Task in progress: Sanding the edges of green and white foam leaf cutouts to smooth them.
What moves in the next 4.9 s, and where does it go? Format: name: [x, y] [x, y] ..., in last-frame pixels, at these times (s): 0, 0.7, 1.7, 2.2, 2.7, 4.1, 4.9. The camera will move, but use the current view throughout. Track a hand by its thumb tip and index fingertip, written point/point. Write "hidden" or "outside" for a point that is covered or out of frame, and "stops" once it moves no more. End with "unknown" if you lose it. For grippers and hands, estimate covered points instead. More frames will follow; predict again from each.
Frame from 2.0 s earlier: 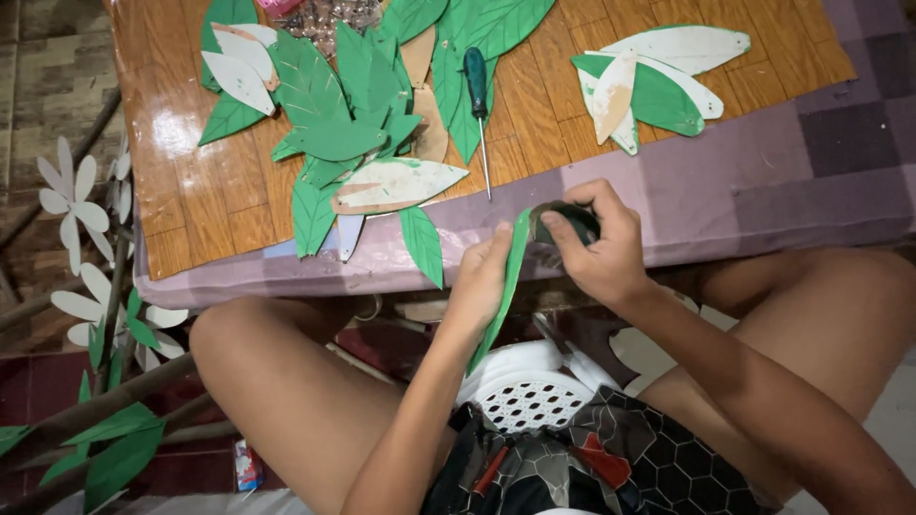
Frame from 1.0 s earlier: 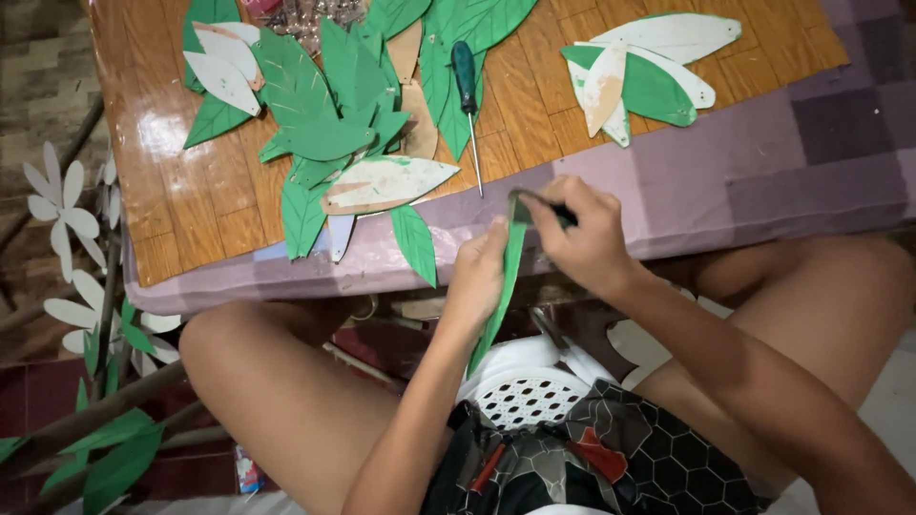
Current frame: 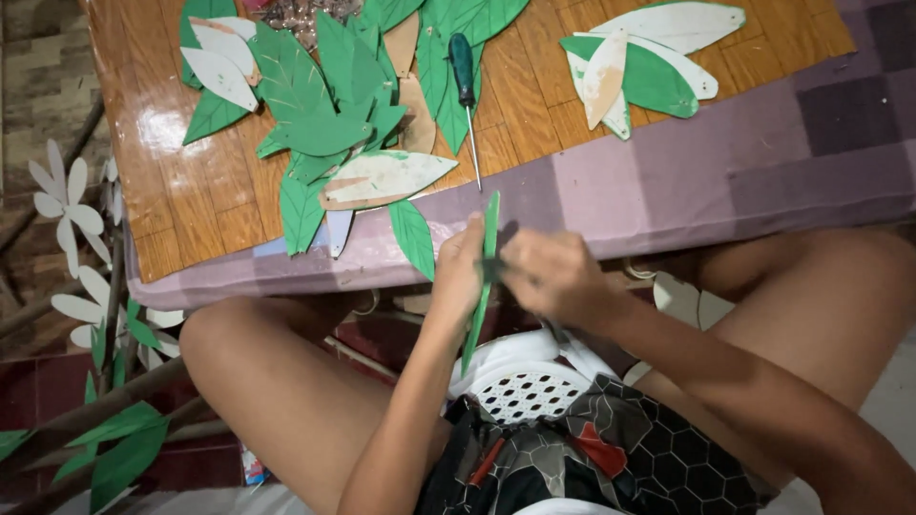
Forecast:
large green foam leaf: [484, 283] [490, 279] [491, 280] [487, 273] [486, 270] [479, 267] [467, 272]
dark folded sandpaper: [505, 270] [515, 229] [503, 249] [498, 246] [502, 252] [493, 270] [540, 204]
left hand: [475, 217]/[492, 248] [481, 214]/[501, 248] [476, 208]/[500, 230] [463, 210]/[484, 224] [453, 207]/[483, 236] [448, 209]/[477, 229] [453, 208]/[490, 230]
right hand: [506, 257]/[512, 275] [507, 229]/[511, 225] [505, 237]/[504, 241] [504, 241]/[506, 249] [500, 242]/[508, 258] [490, 252]/[499, 274] [524, 219]/[532, 188]

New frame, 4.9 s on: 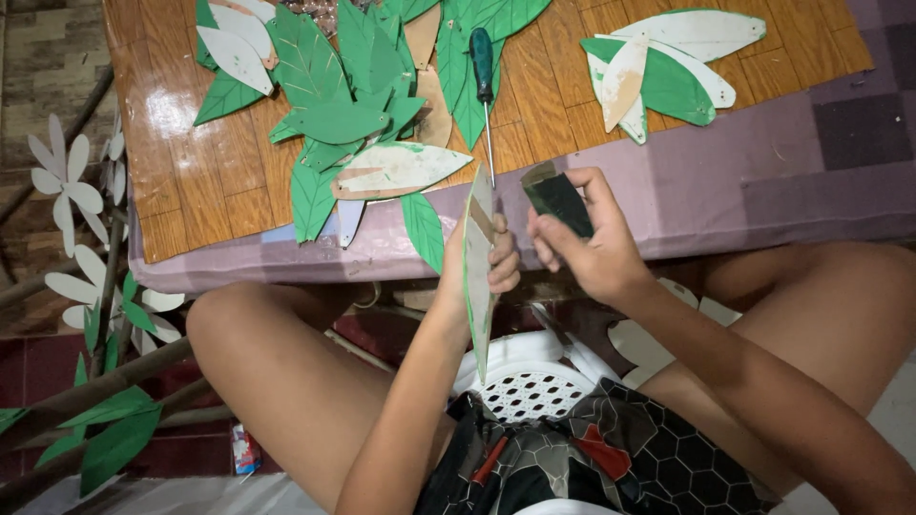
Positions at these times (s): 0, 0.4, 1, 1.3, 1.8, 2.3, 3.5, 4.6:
large green foam leaf: [477, 269] [480, 268] [491, 277] [496, 277] [496, 260] [495, 249] [477, 242] [484, 257]
dark folded sandpaper: [558, 203] [559, 212] [507, 244] [534, 240] [539, 268] [537, 260] [519, 280] [479, 277]
left hand: [466, 204]/[502, 228] [470, 202]/[505, 227] [494, 200]/[508, 235] [504, 186]/[504, 224] [488, 192]/[495, 225] [483, 180]/[498, 213] [452, 175]/[470, 212] [472, 192]/[496, 221]
right hand: [541, 218]/[551, 186] [561, 203]/[551, 194] [532, 240]/[517, 244] [525, 241]/[525, 244] [510, 275]/[527, 280] [513, 262]/[535, 272] [503, 287]/[507, 252] [495, 293]/[472, 288]

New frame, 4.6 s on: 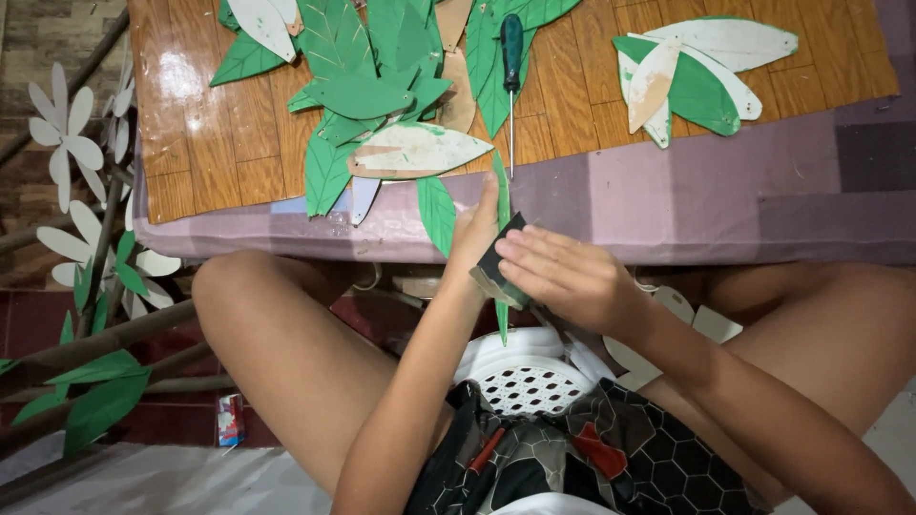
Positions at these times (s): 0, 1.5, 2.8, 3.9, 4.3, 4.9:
dark folded sandpaper: [504, 265] [526, 260] [517, 257] [558, 251] [542, 264] [504, 270]
left hand: [499, 178]/[516, 212] [488, 173]/[504, 213] [508, 190]/[525, 226] [508, 190]/[522, 225] [482, 183]/[496, 214] [485, 193]/[505, 223]
right hand: [519, 282]/[495, 275] [524, 270]/[499, 250] [531, 261]/[505, 250] [519, 265]/[539, 214] [534, 262]/[533, 220] [516, 302]/[487, 288]

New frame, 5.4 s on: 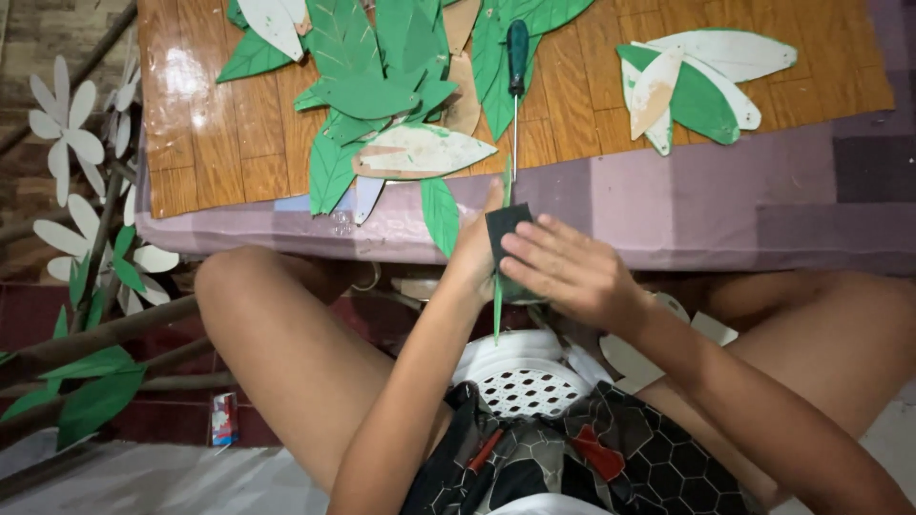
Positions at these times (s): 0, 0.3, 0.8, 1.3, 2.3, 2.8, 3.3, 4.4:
large green foam leaf: [501, 250] [509, 240] [509, 260] [511, 267] [503, 260] [508, 262] [516, 265] [529, 255]
dark folded sandpaper: [515, 253] [504, 291] [508, 268] [520, 246] [516, 257] [524, 245] [536, 236] [608, 160]
left hand: [502, 177]/[518, 213] [509, 186]/[522, 218] [512, 187]/[526, 220] [525, 189]/[536, 224] [501, 188]/[524, 223] [503, 190]/[528, 230] [538, 188]/[553, 220] [565, 220]/[563, 211]
right hand: [534, 290]/[499, 269] [521, 322]/[490, 315] [525, 293]/[500, 292] [559, 297]/[510, 259] [534, 290]/[504, 277] [552, 290]/[509, 263] [545, 261]/[513, 235] [619, 169]/[599, 139]

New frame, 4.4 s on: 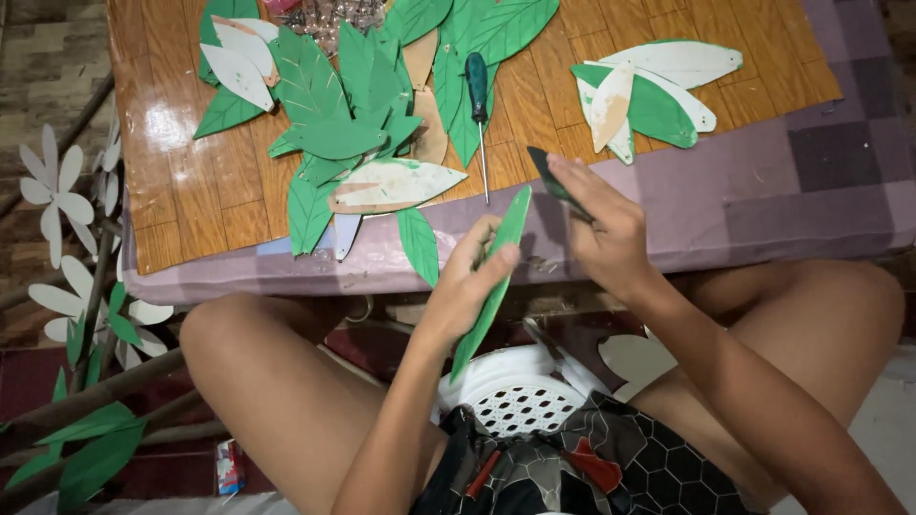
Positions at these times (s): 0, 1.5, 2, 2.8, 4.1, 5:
large green foam leaf: [494, 280] [489, 226] [485, 178] [512, 165] [528, 188] [514, 187]
dark folded sandpaper: [558, 183] [567, 179] [556, 188] [599, 165] hidden [568, 212]
left hand: [522, 244]/[523, 234] [448, 217]/[438, 201] [479, 217]/[456, 203] [524, 243]/[510, 234] [501, 261]/[494, 262] [498, 253]/[496, 256]
right hand: [571, 190]/[546, 165] [578, 187]/[568, 172] [562, 199]/[559, 189] [604, 178]/[609, 168] [560, 251]/[506, 212] [576, 223]/[546, 160]

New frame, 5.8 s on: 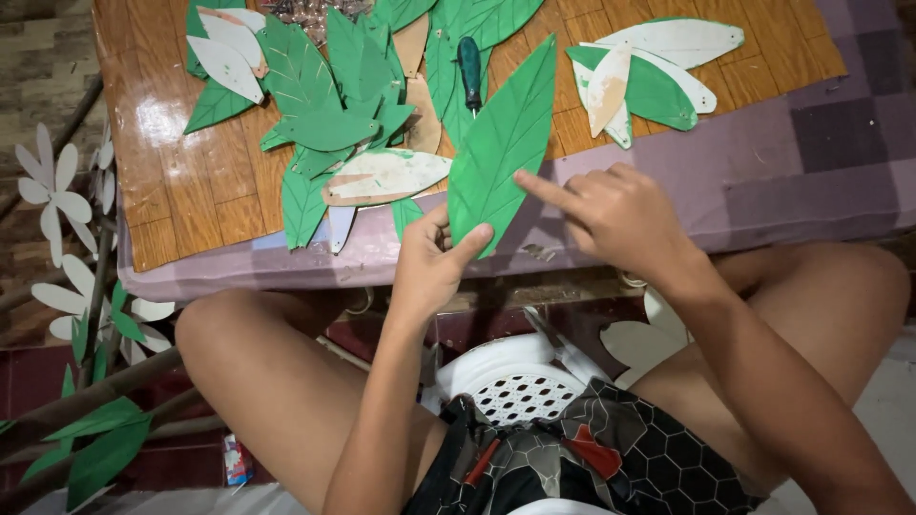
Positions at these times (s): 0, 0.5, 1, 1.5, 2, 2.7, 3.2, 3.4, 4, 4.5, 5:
large green foam leaf: [502, 149] [501, 160] [533, 180] [538, 207] [533, 204] [550, 204] [527, 194] [517, 194] [647, 99] stops
dark folded sandpaper: [605, 170] [637, 149] [631, 154] [613, 152] [591, 150] [600, 161] [529, 214] [499, 272] [569, 282] [598, 216] [575, 199]
small green foam leaf: [406, 220] [406, 220] [406, 220] [406, 220] [406, 220] [406, 220] [406, 220] [406, 220] [406, 220] [423, 229] [459, 229]
white foam leaf with tan streak: [389, 177] [389, 177] [389, 177] [389, 177] [389, 177] [389, 177] [389, 177] [389, 177] [389, 177] [389, 177] [415, 177]
left hand: [495, 226]/[489, 217] [479, 219]/[484, 223] [498, 217]/[479, 263] [509, 227]/[490, 267] [503, 225]/[484, 267] [504, 230]/[487, 268] [494, 227]/[490, 264] [495, 226]/[506, 246] [598, 125]/[591, 158] [429, 229]/[379, 224] [458, 214]/[454, 214]
right hand: [561, 204]/[512, 173] [632, 145]/[643, 112] [646, 161]/[618, 136] [620, 175]/[595, 151] [594, 190]/[570, 148] [613, 168]/[571, 148] [548, 273]/[506, 223] [503, 309]/[479, 291] [604, 360]/[549, 299] [609, 209]/[575, 214] [573, 194]/[556, 189]

